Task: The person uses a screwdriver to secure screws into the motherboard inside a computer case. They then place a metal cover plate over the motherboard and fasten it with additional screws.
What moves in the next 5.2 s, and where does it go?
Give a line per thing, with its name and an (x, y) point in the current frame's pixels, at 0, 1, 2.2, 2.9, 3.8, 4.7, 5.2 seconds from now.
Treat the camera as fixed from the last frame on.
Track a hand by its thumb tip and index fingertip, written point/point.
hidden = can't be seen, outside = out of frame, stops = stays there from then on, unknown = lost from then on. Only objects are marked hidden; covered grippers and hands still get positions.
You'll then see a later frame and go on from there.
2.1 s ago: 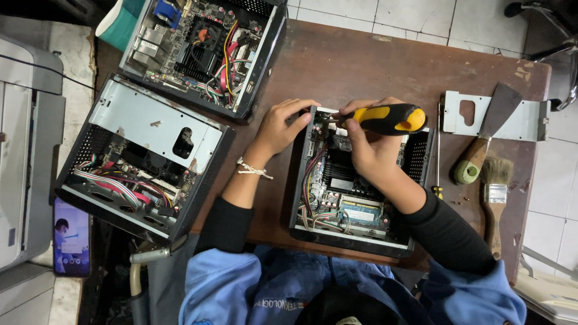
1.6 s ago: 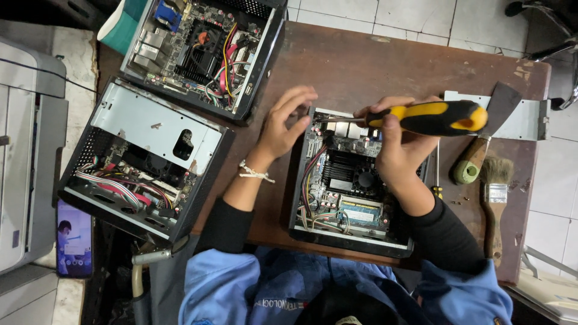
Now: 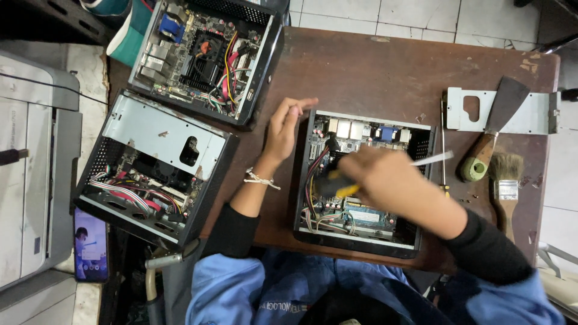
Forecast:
large yellow and black screwdriver: (361, 179) (351, 195) (354, 193) (365, 201) (405, 142) (511, 149) outside
left hand: (296, 106)/(303, 116) (304, 115)/(312, 115) (302, 113)/(313, 115) (303, 119)/(312, 125) (350, 134)/(353, 121) (356, 139)/(356, 121) (355, 175)/(363, 174)
right hand: (353, 181)/(350, 174) (344, 186)/(348, 181) (343, 185)/(350, 180) (355, 198)/(363, 184) (418, 140)/(413, 123) (508, 151)/(508, 117) outside

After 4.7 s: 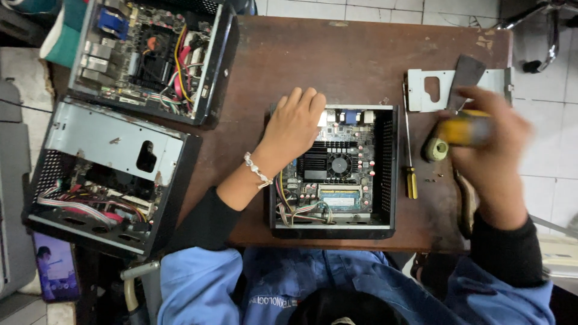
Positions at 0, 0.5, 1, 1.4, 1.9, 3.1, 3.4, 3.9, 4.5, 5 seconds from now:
large yellow and black screwdriver: (464, 129) (545, 248) (454, 262) (453, 272) (448, 269) (505, 258) (505, 239) (472, 165) (462, 125) (452, 120)
small metal screw: hidden hidden (343, 190) (344, 205) (340, 202) (422, 184) (408, 165) (382, 122) (373, 120) (373, 120)
left hand: (320, 130)/(317, 111) (314, 168)/(324, 166) (328, 192)/(339, 191) (336, 204)/(342, 202) (337, 201)/(344, 197) (356, 123)/(367, 103) (346, 116)/(364, 111) (348, 112)/(368, 109) (351, 123)/(385, 98) (351, 119)/(386, 97)
right hand: (462, 131)/(459, 98) (565, 282)/(555, 240) (467, 280)/(455, 255) (478, 296)/(455, 262) (467, 286)/(447, 258) (539, 280)/(520, 254) (535, 261)/(514, 233) (457, 154)/(460, 147) (435, 111)/(437, 109) (419, 109)/(426, 104)

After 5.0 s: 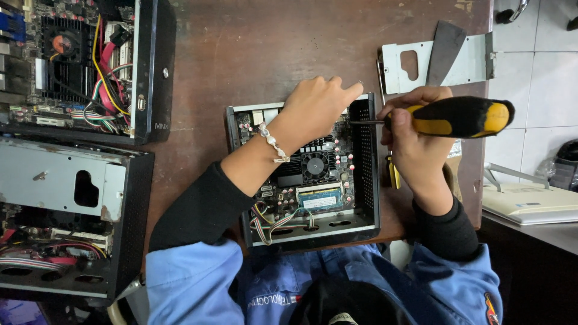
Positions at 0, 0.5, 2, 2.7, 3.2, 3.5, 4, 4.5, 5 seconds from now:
large yellow and black screwdriver: (438, 118) (423, 106) (409, 134) (414, 146) (416, 133) (411, 143) (403, 153) (394, 164) (401, 163)
left hand: (324, 108)/(361, 81) (321, 107)/(346, 96) (322, 105)/(343, 96) stops
right hand: (400, 108)/(407, 99) (426, 124)/(510, 70) (446, 138)/(433, 110) (412, 132)/(442, 122) (415, 128)/(438, 113) (411, 147)/(437, 132) (401, 159)/(422, 134) (409, 185)/(403, 130) (404, 158)/(416, 131)

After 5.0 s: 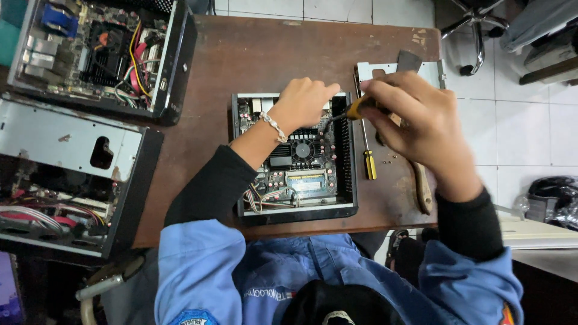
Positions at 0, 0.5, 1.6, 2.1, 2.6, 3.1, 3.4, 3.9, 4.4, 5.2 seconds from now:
large yellow and black screwdriver: (361, 108) (357, 108) (372, 110) (373, 111) (365, 93) (366, 104) (366, 109) (479, 243) (474, 239) (433, 242)
left hand: (313, 106)/(324, 97) (314, 106)/(326, 96) (324, 115)/(333, 87) (370, 132)/(360, 71) (379, 97)/(372, 100) (367, 116)/(367, 107) (357, 131)/(368, 94) (384, 153)/(380, 156) (379, 145)/(379, 154) (363, 189)/(368, 188)
right hand: (363, 106)/(369, 81) (354, 95)/(376, 80) (361, 117)/(385, 95) (368, 106)/(369, 92) (352, 75)/(338, 80) (397, 52)/(382, 50) (350, 116)/(375, 96) (525, 273)/(523, 266) (508, 259)/(508, 256) (466, 274)/(479, 259)

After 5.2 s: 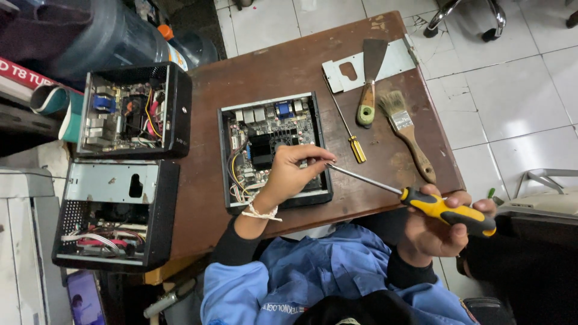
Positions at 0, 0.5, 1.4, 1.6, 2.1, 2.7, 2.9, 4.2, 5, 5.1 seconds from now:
large yellow and black screwdriver: (424, 201) (421, 204) (412, 193) (404, 186) (426, 176) (421, 169) (415, 167) (416, 176) (450, 195) (450, 192)
small metal screw: (329, 163) (328, 163) (319, 170) (327, 175) (330, 187) (334, 189) (329, 189) (333, 190) (354, 217) (354, 214)
left hand: (331, 161)/(333, 159) (326, 171)/(325, 161) (323, 175)/(319, 163) (289, 186)/(281, 152) (280, 178)/(278, 177) (302, 172)/(309, 131) (299, 173)/(309, 146) (311, 184)/(323, 174) (301, 167)/(304, 166) (261, 148)/(261, 144)
right hand: (464, 226)/(477, 208) (462, 231)/(476, 215) (457, 210)/(453, 192) (452, 197)/(441, 179) (495, 195)/(456, 188) (448, 169)/(453, 152) (447, 169)/(449, 158) (442, 178)/(443, 161) (462, 215)/(450, 191) unknown

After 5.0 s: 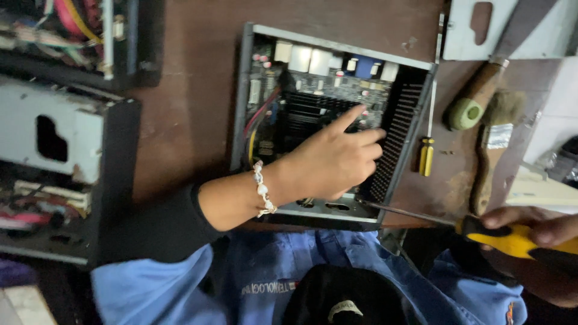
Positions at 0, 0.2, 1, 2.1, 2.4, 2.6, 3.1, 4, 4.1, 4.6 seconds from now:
large yellow and black screwdriver: (488, 232) (490, 230) (501, 217) (341, 135) (333, 140) (324, 150) (269, 159) (280, 129) (287, 170) (309, 112)
small metal screw: (364, 202) (365, 200) (371, 191) hidden hidden hidden hidden hidden hidden hidden
left hand: (356, 172)/(360, 170) (327, 156)/(330, 151) (294, 223)/(254, 173) (255, 141)/(248, 101) (255, 143)/(248, 101) (255, 142)/(248, 101) (255, 142)/(248, 103) (304, 130)/(285, 61) (314, 169)/(305, 105) (320, 134)/(303, 79)

